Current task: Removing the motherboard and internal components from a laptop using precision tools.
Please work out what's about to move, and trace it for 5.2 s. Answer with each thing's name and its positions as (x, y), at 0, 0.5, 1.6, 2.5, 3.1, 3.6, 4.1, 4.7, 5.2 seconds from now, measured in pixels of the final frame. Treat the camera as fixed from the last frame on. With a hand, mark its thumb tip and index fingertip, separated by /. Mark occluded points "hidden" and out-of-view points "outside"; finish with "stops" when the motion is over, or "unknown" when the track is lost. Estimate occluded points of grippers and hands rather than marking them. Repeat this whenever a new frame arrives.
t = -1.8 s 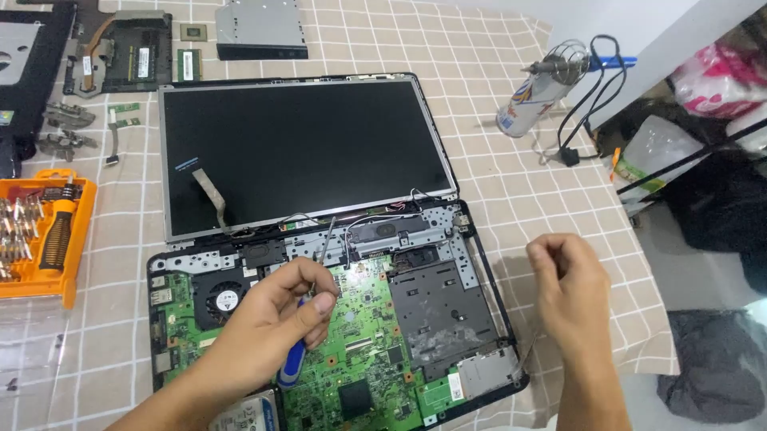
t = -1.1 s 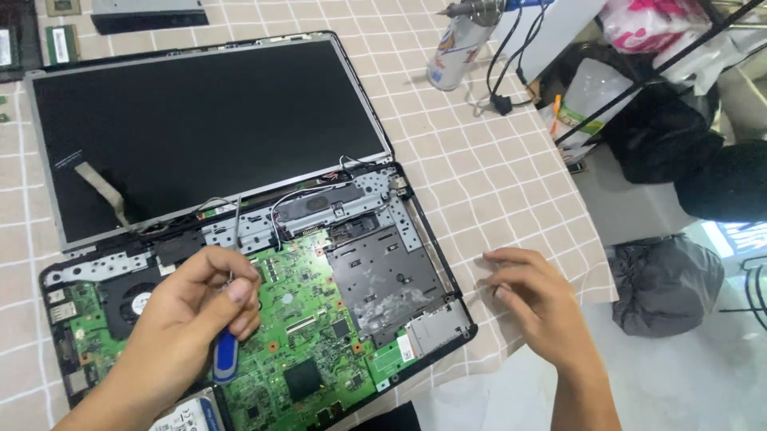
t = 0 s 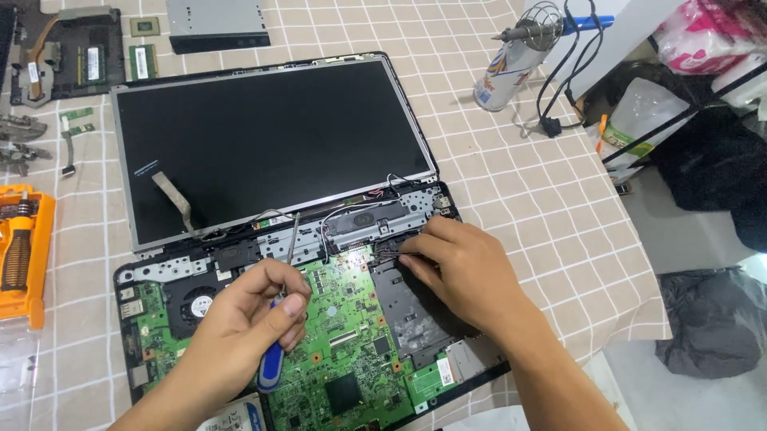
blue-handled screwdriver: (278, 321) (279, 319) (275, 322) (288, 324) (288, 324) (245, 312) (239, 296) stops
metal tweezers: (398, 254) (400, 256) (388, 266) (388, 256) (379, 245) (389, 260) (356, 257) (344, 265) (340, 268)
left hand: (301, 298)/(306, 298) (301, 297)/(305, 299) (288, 295)/(297, 296) (313, 314)/(320, 318) (316, 312)/(323, 319) (283, 303)/(287, 325) (270, 289)/(273, 315) stops
right hand: (403, 260)/(404, 249) (405, 263)/(407, 254) (392, 273)/(396, 270) (379, 257)/(383, 255) (373, 252)/(374, 243) (389, 267)/(387, 257) (351, 252)/(353, 249) (343, 266)/(343, 262) (351, 269)/(362, 288)

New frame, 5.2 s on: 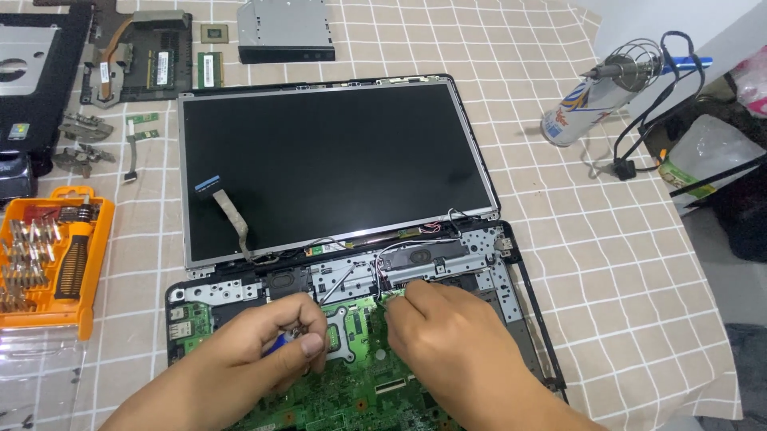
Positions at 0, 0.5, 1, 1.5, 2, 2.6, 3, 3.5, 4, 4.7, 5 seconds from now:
blue-handled screwdriver: (288, 336) (286, 336) (277, 333) (133, 354) outside outside outside (93, 414) (277, 297) (281, 290) (256, 284)
metal tweezers: (385, 303) (395, 300) (424, 303) (349, 327) (346, 329) (343, 330) (509, 302) (571, 289) (568, 306) stops
left hand: (322, 332)/(322, 354) (322, 334)/(319, 355) (321, 336)/(331, 336) (210, 362)/(213, 349) outside outside outside (72, 365)/(116, 352) (228, 301)/(254, 293) (238, 286)/(262, 275) (238, 280)/(254, 270)
right hand: (404, 314)/(416, 338) (407, 310)/(409, 309) (437, 305)/(430, 341) (367, 334)/(368, 382) (330, 341)/(342, 388) (365, 325)/(360, 383) (516, 317)/(499, 317) (588, 303)/(585, 294) (445, 329)/(460, 249) (310, 279)/(337, 218) (268, 290)/(302, 218)

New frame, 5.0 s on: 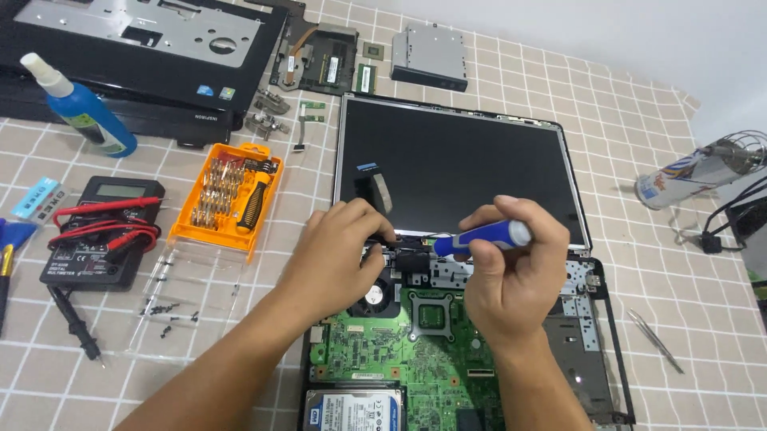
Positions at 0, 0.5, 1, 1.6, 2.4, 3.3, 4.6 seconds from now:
blue-handled screwdriver: (461, 242) (457, 242) (450, 249) (447, 253) (451, 251) (436, 249) (443, 236)
left hand: (380, 248)/(392, 244) (376, 250)/(393, 248) (376, 250)/(392, 250) (375, 250)/(395, 245) (374, 251)/(393, 249) (379, 253)/(395, 247) (392, 275)/(399, 244)
right hand: (481, 246)/(507, 203) (474, 239)/(495, 203) (442, 250)/(473, 215) (433, 259)/(482, 216) (449, 248)/(501, 216) (432, 242)/(452, 220) (452, 239)/(481, 195)

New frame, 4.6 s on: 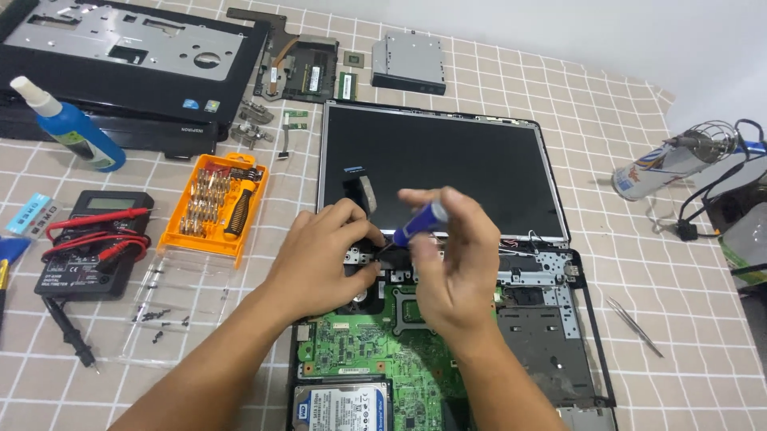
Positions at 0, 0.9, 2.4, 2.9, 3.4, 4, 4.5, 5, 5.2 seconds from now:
blue-handled screwdriver: (410, 230) (418, 231) (422, 226) (419, 231) (426, 227) (429, 228) (438, 227) (458, 220) (458, 220)
left hand: (373, 271)/(379, 242) (378, 275)/(380, 247) (388, 277)/(375, 246) (389, 277)/(375, 248) (387, 278)/(375, 248) (387, 277)/(375, 248) (388, 278)/(376, 249) (389, 265)/(381, 249) (384, 256)/(383, 248)
right hand: (420, 233)/(443, 189) (410, 234)/(446, 200) (448, 234)/(468, 190) (424, 237)/(458, 204) (456, 235)/(470, 192) (456, 234)/(472, 192) (472, 234)/(494, 193) (503, 218)/(533, 179) (505, 219)/(533, 181)

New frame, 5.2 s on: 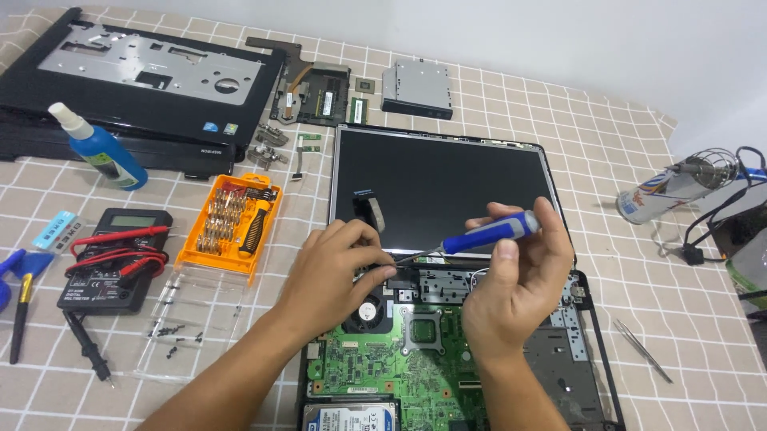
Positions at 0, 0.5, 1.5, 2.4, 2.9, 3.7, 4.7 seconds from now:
blue-handled screwdriver: (465, 242) (498, 232) (499, 228) (689, 219) (670, 324) (664, 317) (664, 317)
metal tweezers: (645, 351) (645, 351) (645, 351) (645, 351) (645, 351) (650, 347) (539, 283)
left hand: (392, 275)/(391, 267) (383, 260)/(386, 250) (161, 369)/(167, 346) (373, 311)/(377, 298) (432, 284)/(433, 273) (423, 284)/(417, 276) (406, 263)/(421, 258)
right hand: (511, 242)/(538, 206) (551, 241)/(588, 208) (541, 233)/(560, 213) (713, 272)/(750, 277) (692, 356)/(717, 356) (646, 353)/(649, 348) (531, 290)/(532, 274)

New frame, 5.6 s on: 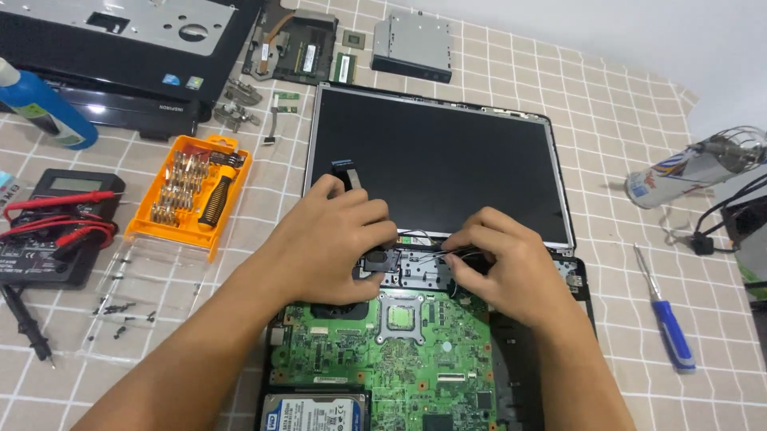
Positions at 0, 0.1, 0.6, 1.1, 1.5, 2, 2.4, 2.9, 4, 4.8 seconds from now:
metal tweezers: (453, 251) (452, 251) (444, 253) (445, 251) (446, 251) (449, 251) (449, 253) (447, 252) (466, 244) (478, 255)
small black laptop speaker: (380, 260) (379, 260) (380, 262) (381, 264) (396, 257) (402, 252) (402, 254) (385, 262) (384, 270) (390, 271)
left hand: (376, 277)/(388, 244) (377, 276)/(386, 244) (381, 275)/(394, 249) (393, 257)/(397, 255) (398, 251)/(400, 249) (403, 248)/(405, 242) (402, 245)/(406, 245) (396, 248)/(401, 251) (397, 252)/(406, 259) (403, 259)/(408, 261)
right hand: (452, 254)/(443, 246) (452, 253)/(446, 245) (442, 251)/(444, 251) (452, 253)/(451, 254) (448, 257)/(447, 252) (451, 251)/(453, 254) (450, 257)/(447, 251) (449, 251)/(449, 251) (472, 249)/(469, 249) (470, 263)/(476, 259)

